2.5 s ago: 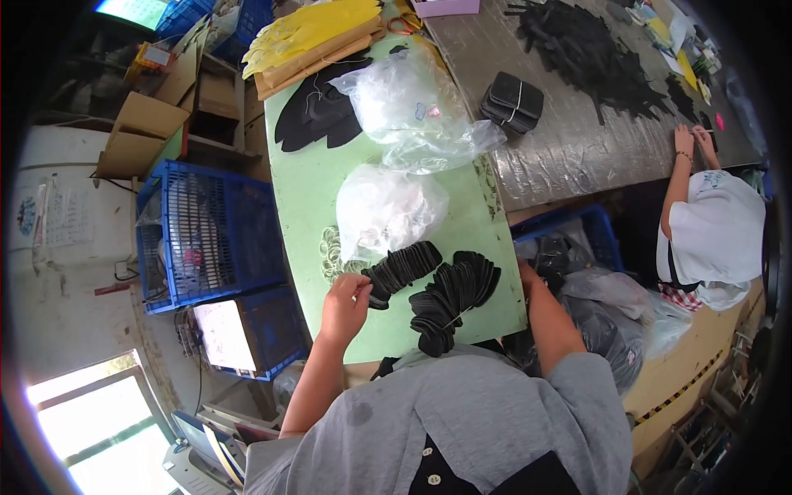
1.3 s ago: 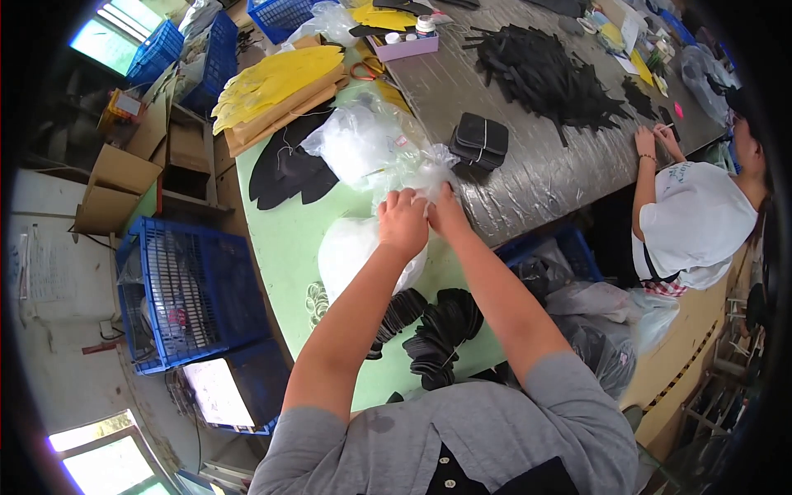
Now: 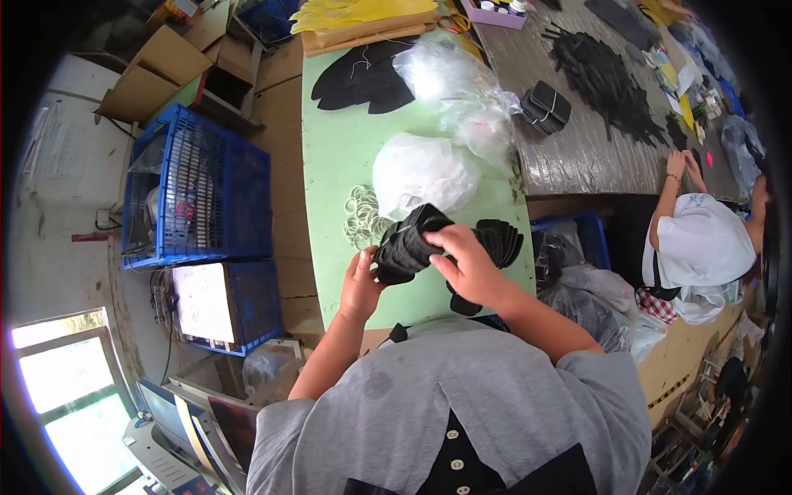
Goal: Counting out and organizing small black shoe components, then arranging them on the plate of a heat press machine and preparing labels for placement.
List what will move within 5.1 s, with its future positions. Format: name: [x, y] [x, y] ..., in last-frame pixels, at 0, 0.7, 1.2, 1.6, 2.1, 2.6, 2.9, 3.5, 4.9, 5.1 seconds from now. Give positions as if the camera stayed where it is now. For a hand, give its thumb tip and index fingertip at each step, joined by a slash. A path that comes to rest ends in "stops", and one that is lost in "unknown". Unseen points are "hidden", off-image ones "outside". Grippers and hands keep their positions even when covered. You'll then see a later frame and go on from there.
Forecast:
bundle of black shoe pieces: [411, 244] [370, 313] [386, 340] [391, 344] [400, 354] [431, 355] [452, 351] [450, 316] [416, 233] [417, 236]
left hand: [368, 251]/[378, 248] [390, 292]/[377, 278] [377, 344]/[375, 343] [336, 282]/[347, 294] [351, 262]/[357, 264] [416, 277]/[413, 277] [432, 233]/[430, 220] [393, 221]/[395, 220] [418, 261]/[401, 237] [423, 259]/[409, 227]
right hand: [432, 260]/[432, 238] [430, 288]/[405, 244] [424, 335]/[391, 303] [426, 344]/[390, 313] [440, 352]/[401, 305] [459, 352]/[419, 303] [471, 348]/[430, 298] [472, 328]/[434, 280] [435, 260]/[408, 202] [415, 232]/[412, 181]

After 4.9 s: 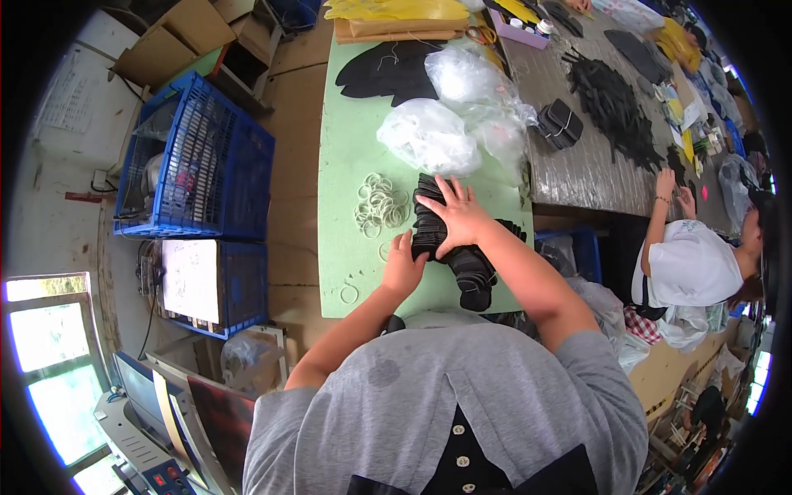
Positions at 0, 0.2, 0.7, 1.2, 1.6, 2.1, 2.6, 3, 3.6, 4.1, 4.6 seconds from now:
bundle of black shoe pieces: [476, 269] [476, 269] [476, 269] [486, 248] [494, 250] [499, 247] [489, 273] [490, 284] [492, 209] [490, 201] [490, 201]
small stack of black shoe pieces: hidden hidden hidden hidden hidden hidden hidden hidden [490, 299] [496, 266] [498, 268]
left hand: [425, 254]/[411, 229] [430, 252]/[420, 219] [416, 295]/[406, 258] [415, 276]/[406, 247] [476, 262]/[475, 246] [496, 272]/[488, 262] [468, 274]/[496, 239] [470, 273]/[500, 253] [475, 215]/[498, 179] [499, 238]/[511, 201] [497, 281]/[498, 275]
right hand: [442, 254]/[422, 195] [426, 225]/[429, 175] [465, 223]/[475, 187] [477, 294]/[501, 256] [486, 296]/[512, 262] [502, 245]/[518, 222] [474, 280]/[486, 237] [499, 281]/[496, 256] [497, 303]/[488, 278] [495, 285]/[505, 249] [490, 293]/[504, 258]

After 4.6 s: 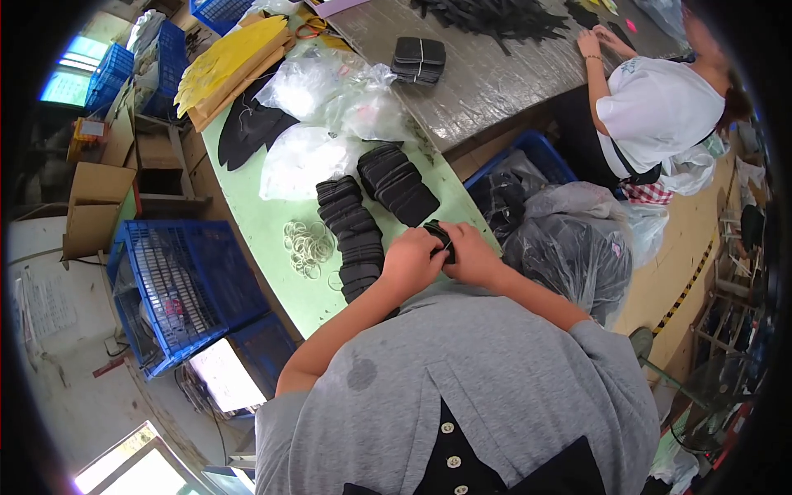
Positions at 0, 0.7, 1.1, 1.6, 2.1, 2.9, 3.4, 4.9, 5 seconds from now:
small stack of black shoe pieces: [438, 241] [446, 260] [439, 266] [423, 239] [440, 231] [449, 227] [446, 202] [415, 210] [412, 206]
few black shoe pieces: hidden hidden hidden hidden hidden hidden [419, 254] [369, 238] [364, 233]
left hand: [440, 256]/[438, 250] [428, 253]/[425, 259] [407, 231]/[414, 235] [303, 141]/[285, 130] [448, 242]/[429, 206] [426, 216]/[428, 198] [416, 224]/[411, 214] [364, 244]/[358, 226] [361, 239]/[356, 223]
right hand: [447, 267]/[442, 226] [461, 278]/[449, 238] [458, 278]/[447, 258] [448, 243]/[437, 221] [446, 244]/[443, 210] [448, 234]/[453, 209] [461, 189]/[448, 195] [430, 223]/[421, 194] [424, 221]/[418, 186]

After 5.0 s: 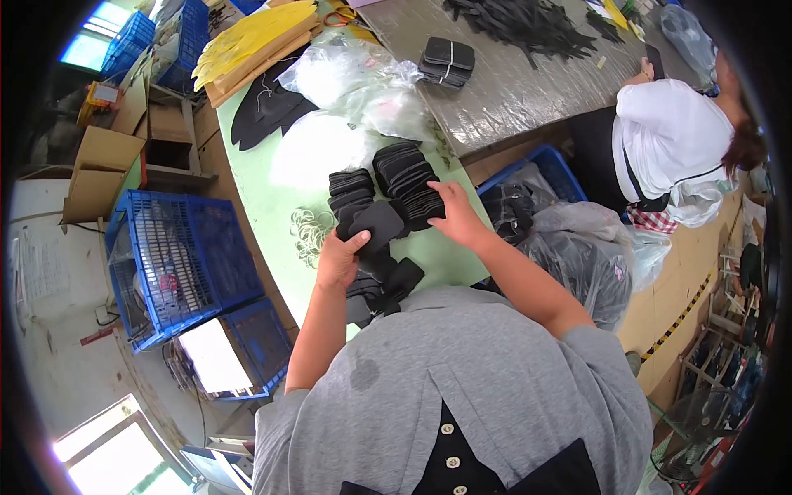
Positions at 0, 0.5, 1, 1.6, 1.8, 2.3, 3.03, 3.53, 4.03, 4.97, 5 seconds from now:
few black shoe pieces: [374, 228] [404, 222] [441, 250] [444, 256] [442, 244] [446, 258] [433, 247] [410, 245] stops
left hand: [370, 234]/[366, 217] [401, 231]/[388, 208] [400, 220]/[408, 219] [403, 215]/[400, 203] [412, 226]/[413, 224] [429, 235]/[423, 220] [350, 246]/[349, 236] [372, 264]/[361, 251] [391, 251]/[400, 254] [376, 308]/[382, 292] [375, 303]/[378, 288]
right hand: [433, 223]/[432, 187] [420, 230]/[426, 190] [450, 258]/[452, 234] [456, 251]/[452, 233] [464, 239]/[466, 216] [455, 260]/[460, 236] [449, 247]/[448, 226] [426, 279]/[424, 264] [416, 246]/[402, 254] [450, 254]/[457, 241] [451, 251]/[459, 237]

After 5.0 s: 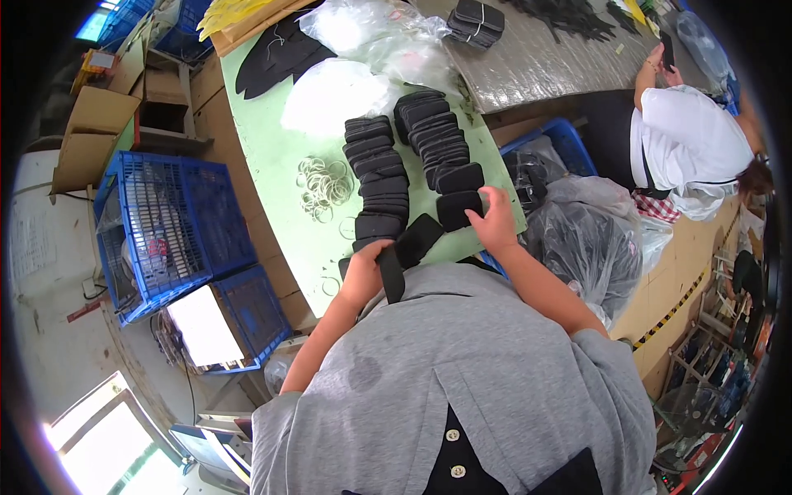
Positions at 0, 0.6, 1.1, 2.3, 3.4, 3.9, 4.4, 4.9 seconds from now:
black fabric strip: [391, 273] [397, 257] hidden hidden hidden hidden hidden hidden
left hand: [389, 261]/[393, 244] [396, 231]/[402, 216] [326, 342]/[339, 337] [424, 257]/[420, 252] [380, 263]/[360, 250] [382, 252]/[375, 247] [407, 173]/[403, 168] [414, 120]/[400, 108]
right hand: [472, 210]/[481, 197] [434, 215]/[429, 212] [467, 214]/[471, 206] [469, 214]/[472, 197] [469, 199]/[464, 185] [462, 230]/[466, 206] [480, 198]/[489, 175] [443, 119]/[448, 97]

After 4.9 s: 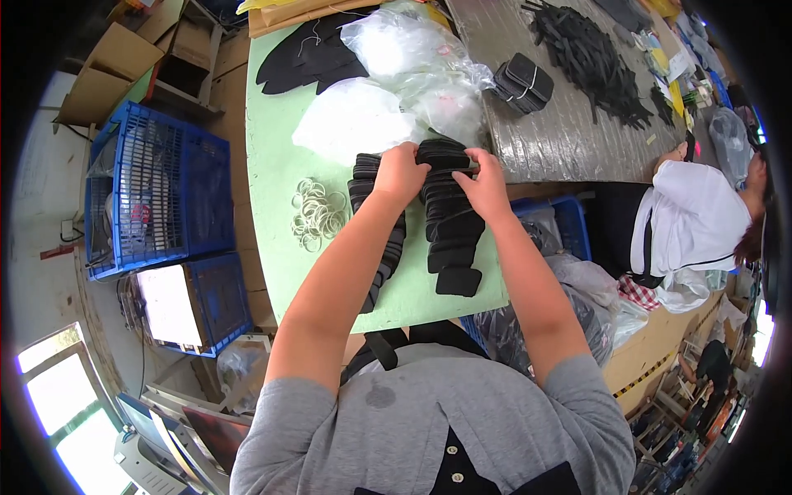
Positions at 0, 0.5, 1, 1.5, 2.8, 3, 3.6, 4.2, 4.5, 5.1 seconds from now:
handful of black shoe pieces: [443, 155] [442, 150] [443, 207] [426, 256] [407, 289] [402, 290] [401, 283] [400, 298] [404, 289] [382, 270]
left hand: [426, 168]/[415, 151] [429, 162]/[419, 146] [416, 220]/[417, 197] [389, 259]/[383, 237] [379, 300]/[373, 293] [380, 306]/[386, 303] [384, 294]/[364, 274] [387, 302]/[369, 299] [364, 296]/[346, 288] [359, 269]/[360, 261]
right hand: [455, 174]/[467, 152] [457, 169]/[475, 145] [458, 197]/[451, 184] [447, 244]/[438, 227] [421, 280]/[428, 248] [422, 282]/[425, 255] [424, 281]/[426, 248] [425, 298]/[448, 234] [415, 294]/[425, 257] [430, 275]/[433, 271]

